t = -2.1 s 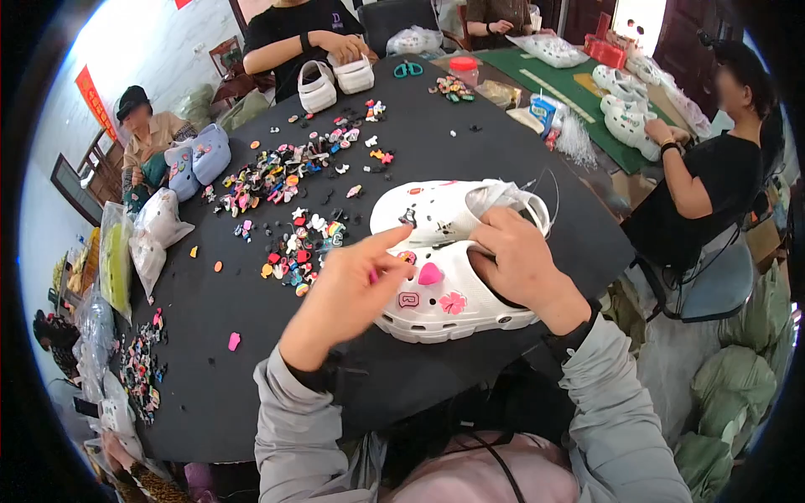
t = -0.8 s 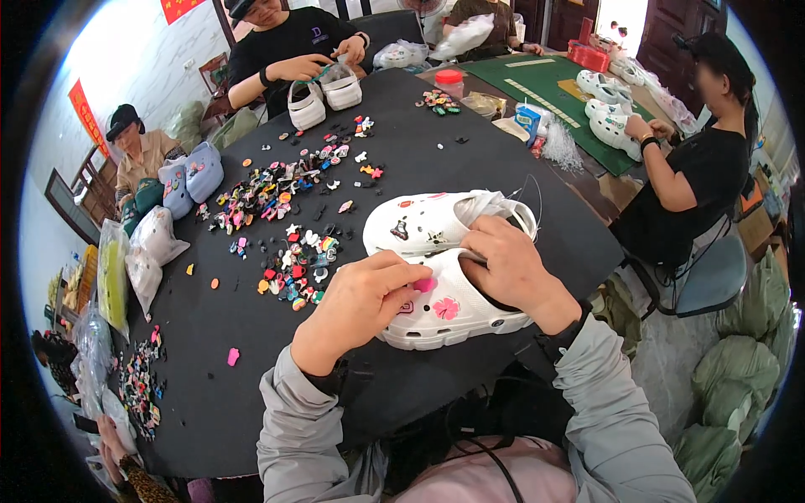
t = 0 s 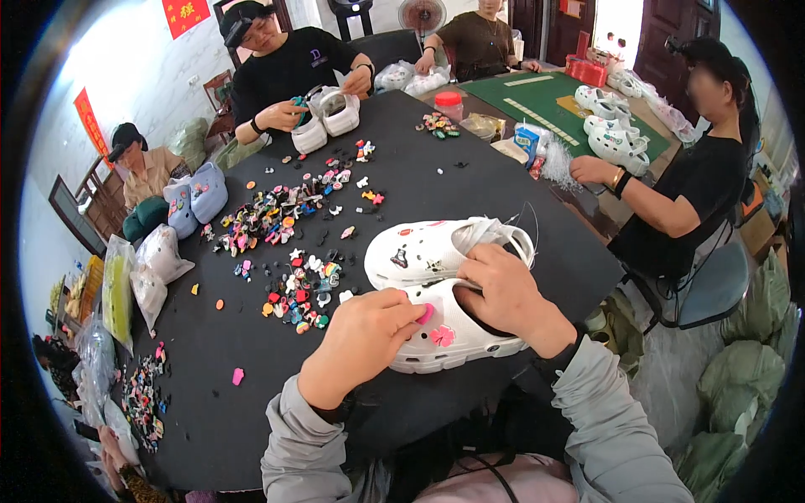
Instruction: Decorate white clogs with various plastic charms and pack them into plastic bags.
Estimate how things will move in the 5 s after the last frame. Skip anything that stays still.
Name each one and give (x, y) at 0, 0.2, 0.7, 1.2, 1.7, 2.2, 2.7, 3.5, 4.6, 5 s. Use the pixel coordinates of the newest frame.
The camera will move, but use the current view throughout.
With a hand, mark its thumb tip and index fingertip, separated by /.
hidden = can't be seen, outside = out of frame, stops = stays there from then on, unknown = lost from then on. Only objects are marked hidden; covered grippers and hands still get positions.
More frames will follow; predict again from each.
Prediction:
pink heart charm: (425, 313) (425, 301) (420, 291) (419, 287) (424, 301) (422, 301) (422, 301) (432, 303) (424, 306) (424, 304)
left hand: (418, 328)/(422, 312) (417, 316)/(423, 302) (406, 300)/(413, 285) (408, 302)/(414, 284) (413, 315)/(422, 301) (413, 316)/(419, 304) (410, 319)/(419, 308) (433, 336)/(443, 314) (422, 317)/(425, 310) (418, 311)/(423, 305)

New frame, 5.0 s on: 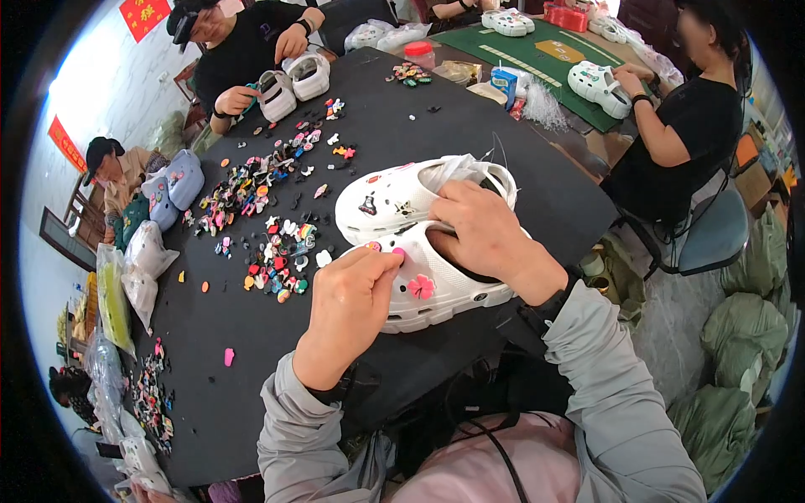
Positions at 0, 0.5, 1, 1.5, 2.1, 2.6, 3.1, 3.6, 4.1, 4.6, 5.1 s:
left hand: (392, 265)/(397, 258) (397, 265)/(403, 247) (397, 259)/(401, 224) (398, 266)/(390, 229) (412, 310)/(426, 256) (411, 301)/(427, 246) (399, 303)/(414, 256) (408, 305)/(412, 260) (400, 288)/(410, 262) (398, 270)/(397, 255) (390, 271)/(389, 251)
right hand: (428, 237)/(441, 225) (428, 239)/(440, 226) (432, 239)/(439, 228) (430, 237)/(440, 228) (439, 247)/(438, 238) (439, 248)/(435, 234) (434, 233)/(422, 214) (429, 243)/(418, 230) (468, 223)/(475, 204) (413, 281)/(435, 250) (397, 278)/(420, 229)

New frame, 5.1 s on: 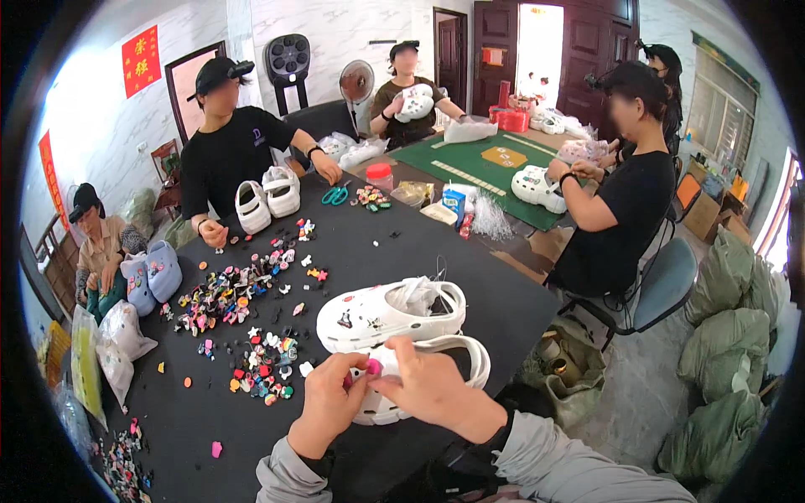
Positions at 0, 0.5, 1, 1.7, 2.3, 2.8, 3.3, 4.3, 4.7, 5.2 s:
white clog with donut and pink flower charms: (405, 380) (401, 381) (411, 392) (423, 406) (418, 385) (418, 378) (418, 381) (425, 387) stops
pink heart charm: (374, 367) (370, 361) (384, 404) (395, 403) (383, 383) (384, 379) (380, 383) (390, 371) (390, 373) (382, 363)
left hand: (368, 378)/(366, 362) (372, 377)/(366, 353) (371, 394)/(357, 366) (394, 417)/(385, 390) (383, 398)/(381, 376) (379, 388)/(380, 373) (382, 387)/(375, 376) (379, 384)/(384, 372) (378, 383)/(382, 375) (374, 374)/(378, 353)
right hand: (375, 383)/(391, 343) (372, 366)/(373, 343) (389, 408)/(387, 394) (400, 409)/(395, 394) (391, 390)/(391, 377) (399, 389)/(401, 350) (426, 358)/(426, 351) (437, 375)/(439, 371) stops

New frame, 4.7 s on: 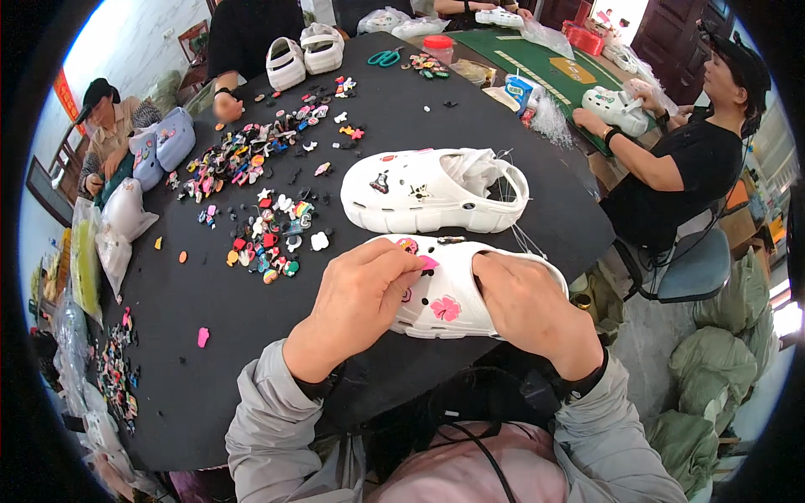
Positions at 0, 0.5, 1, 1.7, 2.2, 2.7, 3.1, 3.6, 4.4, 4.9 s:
pink heart charm: (426, 263) (418, 249) (430, 255) (433, 261) (435, 266) (437, 265) (438, 264) (434, 257) (427, 263) (422, 267)
left hand: (409, 273)/(416, 264) (405, 261)/(415, 234) (409, 265)/(421, 246) (422, 276)/(454, 238) (416, 276)/(440, 216) (418, 272)/(454, 211) (421, 274)/(442, 217) (423, 271)/(435, 219) (414, 305)/(439, 242) (401, 262)/(397, 209)
right hand: (482, 285)/(481, 276) (484, 281)/(482, 272) (484, 282)/(482, 274) (477, 282)/(474, 274) (471, 282)/(470, 278) (473, 286)/(470, 281) (466, 305)/(472, 291) (458, 312)/(462, 294) (461, 320)/(449, 288) (468, 310)/(482, 290)

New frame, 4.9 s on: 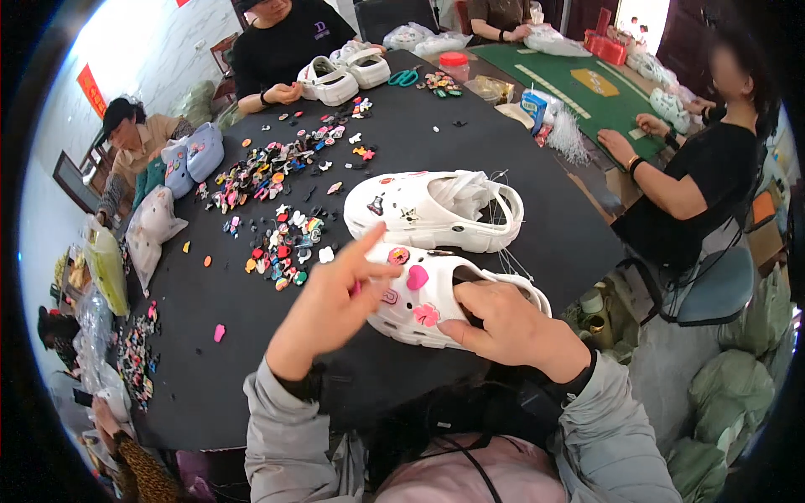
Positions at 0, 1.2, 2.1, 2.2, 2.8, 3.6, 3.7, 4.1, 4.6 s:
white clog with donut and pink flower charms: (448, 299) (427, 296) (415, 296) (416, 300) (410, 307) stops
white clog with sneaker and football charms: (431, 211) (414, 210) (418, 215) (418, 219) (411, 230) stops
pink heart charm: (356, 289) (321, 194) (386, 165) (393, 162) (400, 205) (390, 209) stops
left hand: (385, 280)/(385, 231) (306, 196)/(316, 182) (385, 167)/(384, 169) (383, 166)/(383, 169) (391, 201)/(394, 202) (381, 213)/(392, 201) (381, 213)/(392, 202) (383, 210)/(386, 200) (375, 217)/(384, 205)
right hand: (448, 329)/(464, 311) (446, 241)/(424, 220) (434, 254)/(431, 247) (439, 256)/(434, 253) (434, 265)/(425, 254) (432, 268)/(424, 253) stops

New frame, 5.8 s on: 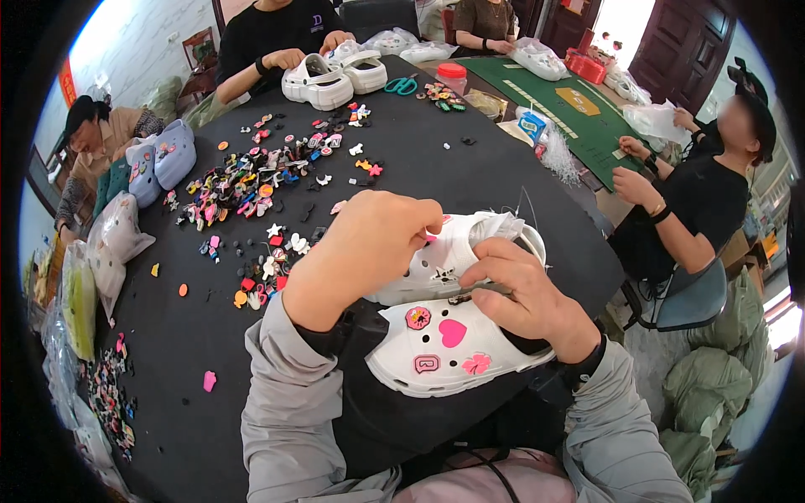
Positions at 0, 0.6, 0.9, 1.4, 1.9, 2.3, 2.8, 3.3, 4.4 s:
white clog with donut and pink flower charms: (458, 346) (462, 347) (465, 345) (471, 333) (475, 347) (470, 338) (592, 201) (581, 204) (635, 151)
white clog with sneaker and football charms: (443, 258) (451, 253) (454, 254) (466, 242) (469, 253) (467, 251) (612, 153) (602, 179) (647, 134)
pink heart charm: (452, 332) (452, 332) (452, 332) (452, 332) (452, 332) (447, 318) (605, 179) (584, 187) hidden
pink heart charm: (430, 238) (427, 245) (425, 248) (432, 255) (420, 243) (424, 238) (610, 144) (598, 167) hidden
left hand: (421, 237)/(426, 230) (421, 244)/(421, 242) (410, 261)/(427, 239) (397, 275)/(438, 236) (391, 272)/(417, 220) (346, 336)/(322, 289) (375, 349)/(348, 303) (364, 339)/(335, 298) (363, 328)/(336, 288)
right hand: (477, 300)/(470, 285) (470, 304)/(466, 284) (468, 304)/(467, 287) (466, 311)/(462, 295) (472, 295)/(464, 290) (480, 283)/(467, 274) (621, 180)/(614, 175) (603, 201)/(599, 184) (541, 291)/(543, 257)

